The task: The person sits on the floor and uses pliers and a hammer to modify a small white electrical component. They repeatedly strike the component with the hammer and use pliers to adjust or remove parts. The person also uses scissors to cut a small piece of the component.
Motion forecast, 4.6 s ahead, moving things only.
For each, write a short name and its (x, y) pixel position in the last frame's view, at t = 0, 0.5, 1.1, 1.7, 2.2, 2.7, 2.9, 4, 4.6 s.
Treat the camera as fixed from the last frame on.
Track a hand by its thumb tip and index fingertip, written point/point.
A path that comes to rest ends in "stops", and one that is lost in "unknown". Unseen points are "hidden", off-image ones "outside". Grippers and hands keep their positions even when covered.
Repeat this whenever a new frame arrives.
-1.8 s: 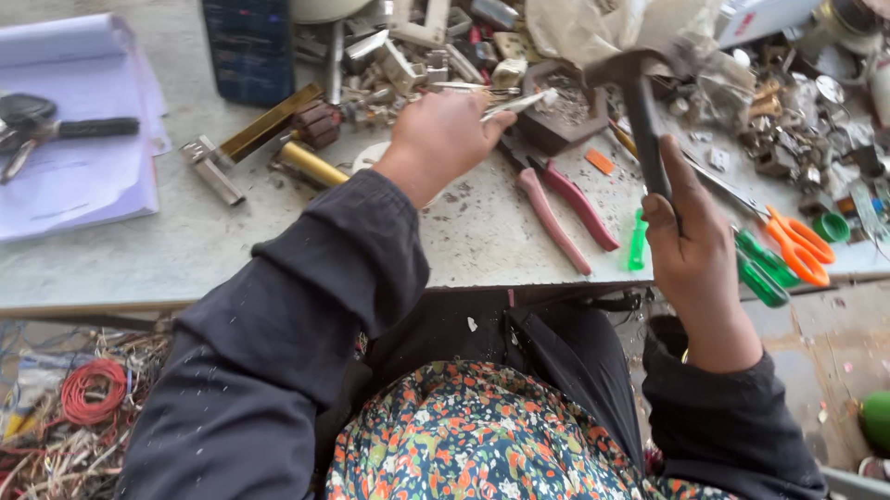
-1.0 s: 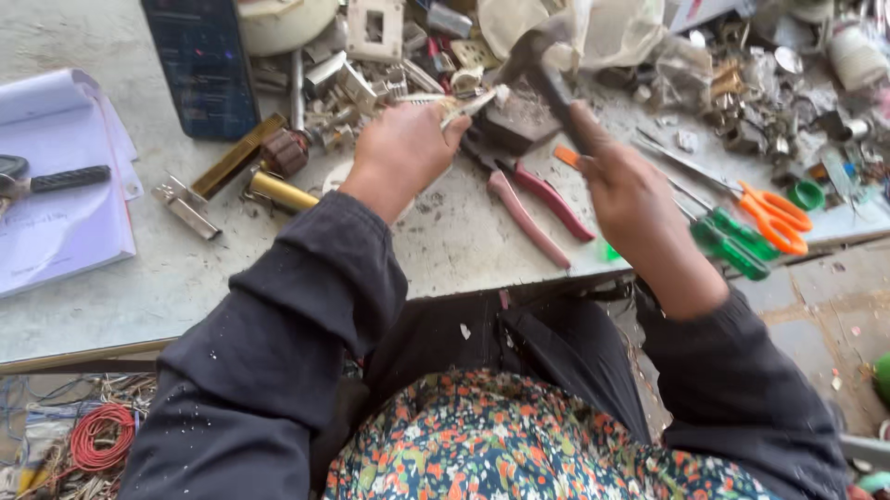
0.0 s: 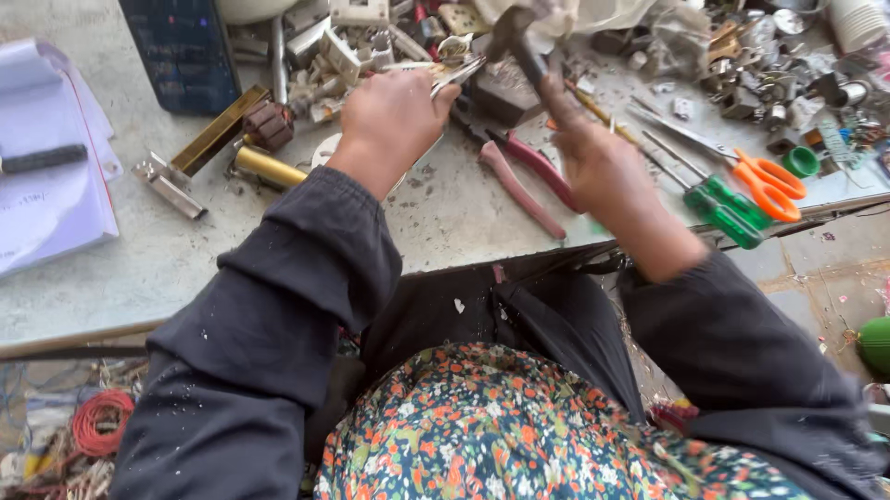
black-handled hammer: (540, 76) (593, 41) (550, 71) (630, 122) (643, 113) (646, 122) stops
metal needle-nose pliers: (448, 83) (443, 83) (444, 80) (454, 77) (471, 82) (479, 97) (484, 101) (492, 110) (494, 120)
small white electrical component: (490, 58) (491, 60) (497, 58) (520, 47) (553, 64) (558, 94) (567, 94) (566, 91) (573, 97)
left hand: (453, 86)/(418, 100) (451, 87)/(416, 96) (455, 88)/(418, 95) (465, 91)/(419, 100) (483, 108)/(433, 91) (488, 122)/(450, 88) (492, 123)/(453, 98) (498, 135)/(462, 115) (507, 146)/(477, 136)
right hand: (595, 114)/(584, 77) (609, 105)/(604, 99) (599, 108)/(593, 77) (644, 147)/(657, 125) (621, 159)/(617, 144) (547, 104)/(551, 83) (548, 109)/(555, 84) (564, 103)/(553, 80) (574, 110)/(564, 79)

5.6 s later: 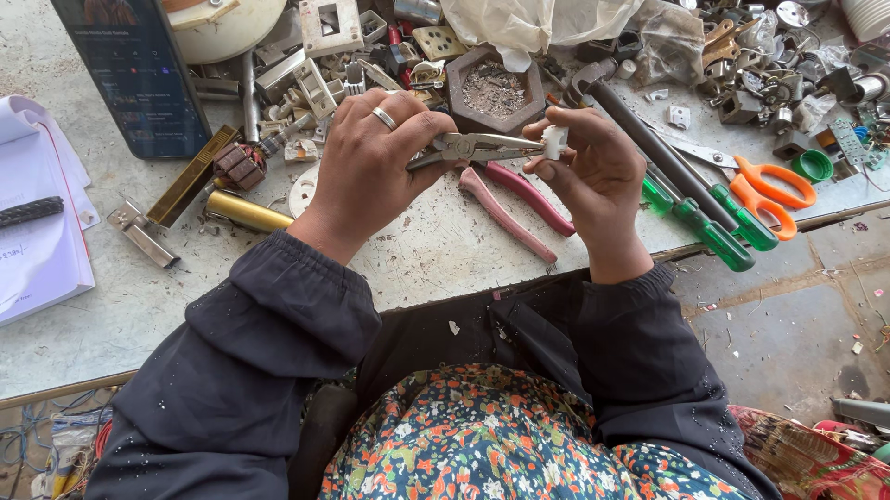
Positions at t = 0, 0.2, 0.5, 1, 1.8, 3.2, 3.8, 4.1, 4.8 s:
metal needle-nose pliers: (460, 147) (462, 147) (467, 151) (462, 150) (455, 150) (427, 120) (391, 104) (363, 52) (363, 63)
small white electrical component: (553, 142) (555, 141) (556, 144) (548, 151) (541, 153) (514, 100) (422, 34) outside outside
orange-handled scissors: (720, 158) (720, 158) (720, 158) (720, 158) (720, 158) (720, 158) (718, 163) (733, 176) (865, 211)
left hand: (459, 170)/(448, 132) (461, 169)/(450, 132) (472, 174)/(450, 142) (471, 174)/(458, 140) (460, 169)/(462, 134) (421, 139)/(411, 124) (418, 117)/(408, 131) (371, 84)/(375, 133) (380, 101)/(389, 137)
right hand: (539, 163)/(554, 114) (541, 164)/(552, 116) (540, 168)/(555, 120) (527, 174)/(548, 125) (527, 168)/(541, 128) (676, 180)/(686, 149) (760, 210)/(768, 178) (769, 226)/(775, 186) (846, 252)/(838, 240)

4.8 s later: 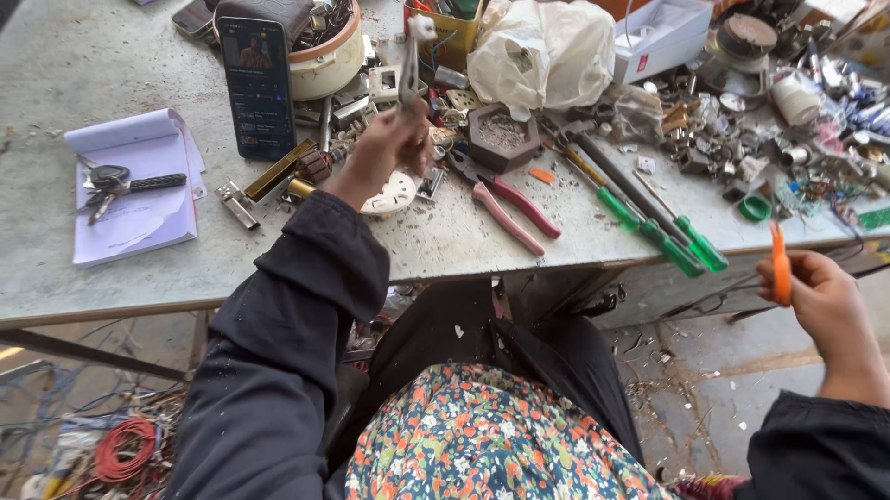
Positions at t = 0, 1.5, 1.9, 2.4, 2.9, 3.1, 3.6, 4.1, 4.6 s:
metal needle-nose pliers: (409, 86) (459, 314) (463, 318) (468, 322) (462, 308) (461, 306) (459, 303) (461, 277) (493, 268)
small white electrical component: (421, 28) (523, 362) (526, 372) (531, 376) (523, 356) (522, 356) (516, 349) (511, 302) (524, 249)
orange-handled scissors: (776, 229) (577, 386) (579, 379) (577, 381) (578, 368) (583, 366) (587, 362) (599, 347) (632, 328)
left hand: (416, 108)/(419, 137) (485, 291)/(449, 278) (488, 289)/(449, 285) (493, 290)/(458, 285) (487, 274)/(450, 272) (486, 275)/(452, 273) (488, 270)/(448, 270) (488, 268)/(465, 268) (513, 283)/(483, 296)
right hand: (774, 267)/(772, 264) (575, 441)/(593, 344) (589, 454)/(591, 353) (600, 444)/(593, 352) (584, 449)/(575, 347) (587, 452)/(574, 346) (579, 421)/(576, 359) (573, 388)/(585, 362) (589, 345)/(612, 328)

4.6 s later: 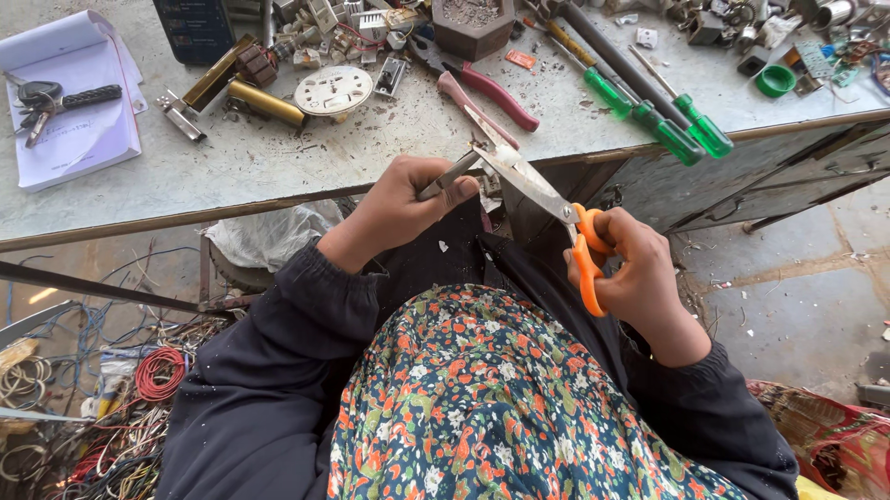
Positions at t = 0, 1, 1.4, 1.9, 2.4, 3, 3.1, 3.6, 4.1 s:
metal needle-nose pliers: (452, 172) (466, 169) (463, 159) (461, 156) (466, 180) (380, 126) (384, 148) (424, 195) (475, 253)
small white electrical component: (487, 147) (503, 120) (496, 89) (491, 93) (501, 129) (387, 48) (398, 74) (467, 152) (535, 238)
orange-handled scissors: (567, 212) (579, 190) (563, 188) (560, 185) (555, 200) (671, 114) (728, 93) (686, 70) (633, 92)
left hand: (473, 187)/(445, 206) (475, 199)/(442, 230) (470, 186)/(441, 224) (469, 185)/(442, 222) (465, 217)/(433, 248) (404, 151)/(399, 195) (405, 162)/(400, 202) (438, 205)/(431, 231) (482, 261)/(468, 260)
right hand: (567, 255)/(593, 235) (577, 233)/(607, 227) (563, 247)/(582, 240) (551, 269)/(565, 233) (539, 278)/(575, 210) (670, 179)/(684, 169) (731, 165)/(750, 146) (678, 91)/(684, 60) (525, 253)/(537, 215)

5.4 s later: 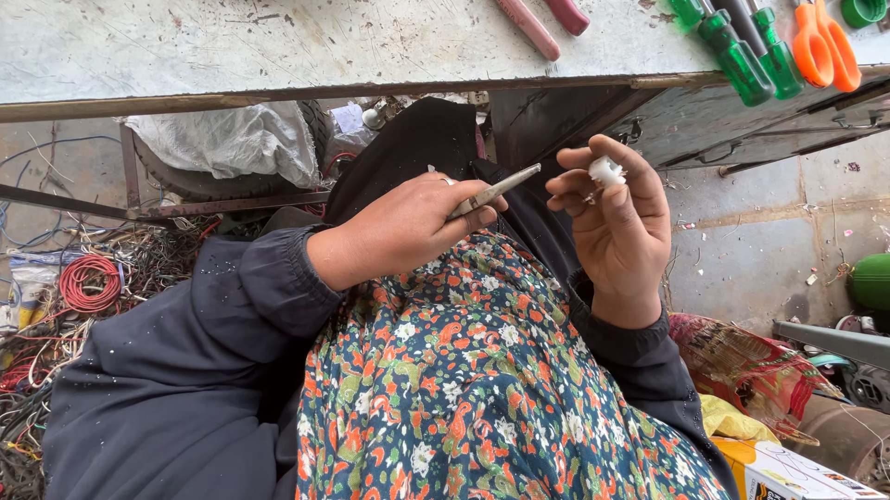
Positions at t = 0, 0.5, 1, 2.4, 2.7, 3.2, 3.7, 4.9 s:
metal needle-nose pliers: (485, 196) (484, 210) (481, 214) (487, 216) (492, 245) (485, 249) (468, 232) (457, 229)
small white electrical component: (606, 172) (572, 189) (547, 195) (554, 194) (541, 205) (536, 209) (525, 200) (520, 197)
left hand: (493, 222)/(502, 209) (486, 235)/(494, 205) (485, 237)/(490, 211) (498, 245)/(481, 236) (507, 265)/(504, 274) (493, 268)/(488, 279) (458, 252)/(473, 248) (460, 247)/(444, 255)
right hand: (618, 186)/(603, 141) (556, 210)/(575, 174) (537, 216)/(542, 175) (544, 213)/(553, 172) (545, 220)/(539, 183) (532, 230)/(529, 188) (513, 211)/(530, 190) (511, 209)/(525, 204)

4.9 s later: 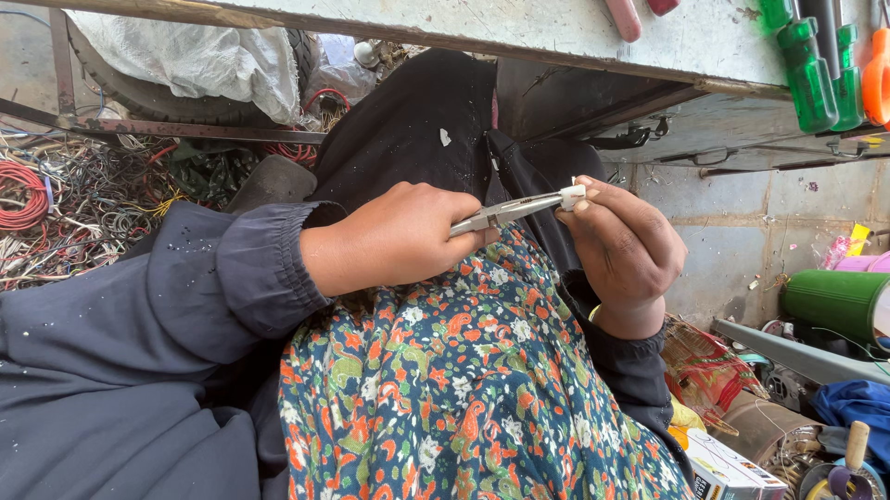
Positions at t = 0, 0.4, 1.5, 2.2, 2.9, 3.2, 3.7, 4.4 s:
black-handled hammer: (825, 31) (825, 31) (825, 31) outside outside outside outside outside
metal needle-nose pliers: (491, 215) (491, 212) (505, 208) outside outside outside outside outside
small white electrical component: (573, 196) (569, 191) (596, 221) outside outside outside outside hidden
left hand: (494, 238)/(468, 241) (493, 234)/(468, 236) (494, 228)/(471, 209) outside outside outside outside outside
right hand: (559, 206)/(581, 206) (562, 203)/(588, 181) (582, 241)/(653, 211) (818, 42)/(832, 23) (866, 2)/outside outside outside outside

